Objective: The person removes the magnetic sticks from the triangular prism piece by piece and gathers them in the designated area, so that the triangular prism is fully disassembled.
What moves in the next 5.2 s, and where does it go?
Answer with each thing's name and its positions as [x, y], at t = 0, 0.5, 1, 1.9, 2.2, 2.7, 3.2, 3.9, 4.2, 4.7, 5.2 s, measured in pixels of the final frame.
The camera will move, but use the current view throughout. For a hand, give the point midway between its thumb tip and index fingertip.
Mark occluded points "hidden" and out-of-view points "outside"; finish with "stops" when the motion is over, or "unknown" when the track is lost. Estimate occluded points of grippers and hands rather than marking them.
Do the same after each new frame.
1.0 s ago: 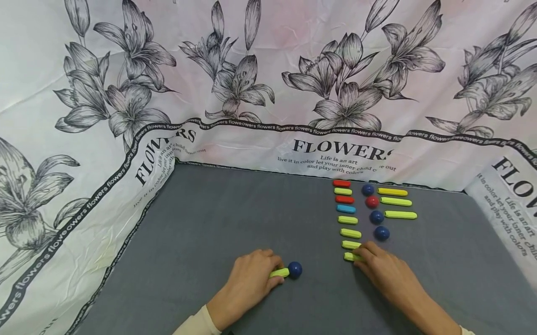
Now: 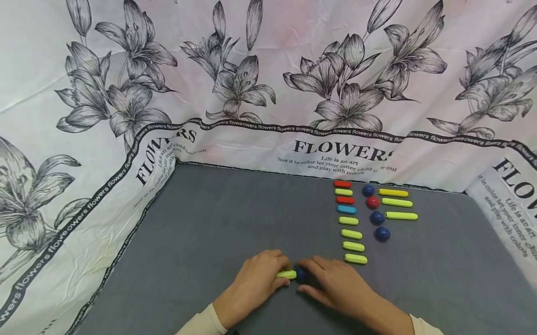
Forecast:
dark blue magnetic ball: [300, 274] hidden hidden [382, 252] [388, 251] stops
short yellow-green magnetic stick: [286, 274] [285, 275] [286, 275] [286, 276] [287, 276] [288, 276] [288, 274] [295, 277] [302, 280] stops
right hand: [302, 275] [296, 275] [299, 274] [378, 249] [389, 249] [387, 251] [388, 251] [361, 259] [327, 277] [307, 281] [302, 280]

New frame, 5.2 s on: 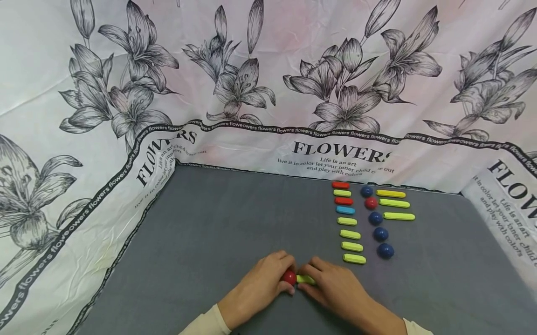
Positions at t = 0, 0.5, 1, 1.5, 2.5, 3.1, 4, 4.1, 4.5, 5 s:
short yellow-green magnetic stick: [305, 279] [308, 278] [334, 268] [356, 264] [358, 269] stops
red magnetic ball: [289, 277] [291, 278] [289, 275] [291, 273] [293, 272] [294, 273] [291, 276] [292, 276] [335, 265] [389, 265]
left hand: [300, 282] [301, 282] [298, 281] [300, 279] [302, 278] [304, 271] [292, 266] [293, 266] stops
right hand: [302, 280] [301, 281] [330, 274] [356, 272] [357, 278] [311, 279] [293, 278] [294, 278] [334, 267] [386, 265]

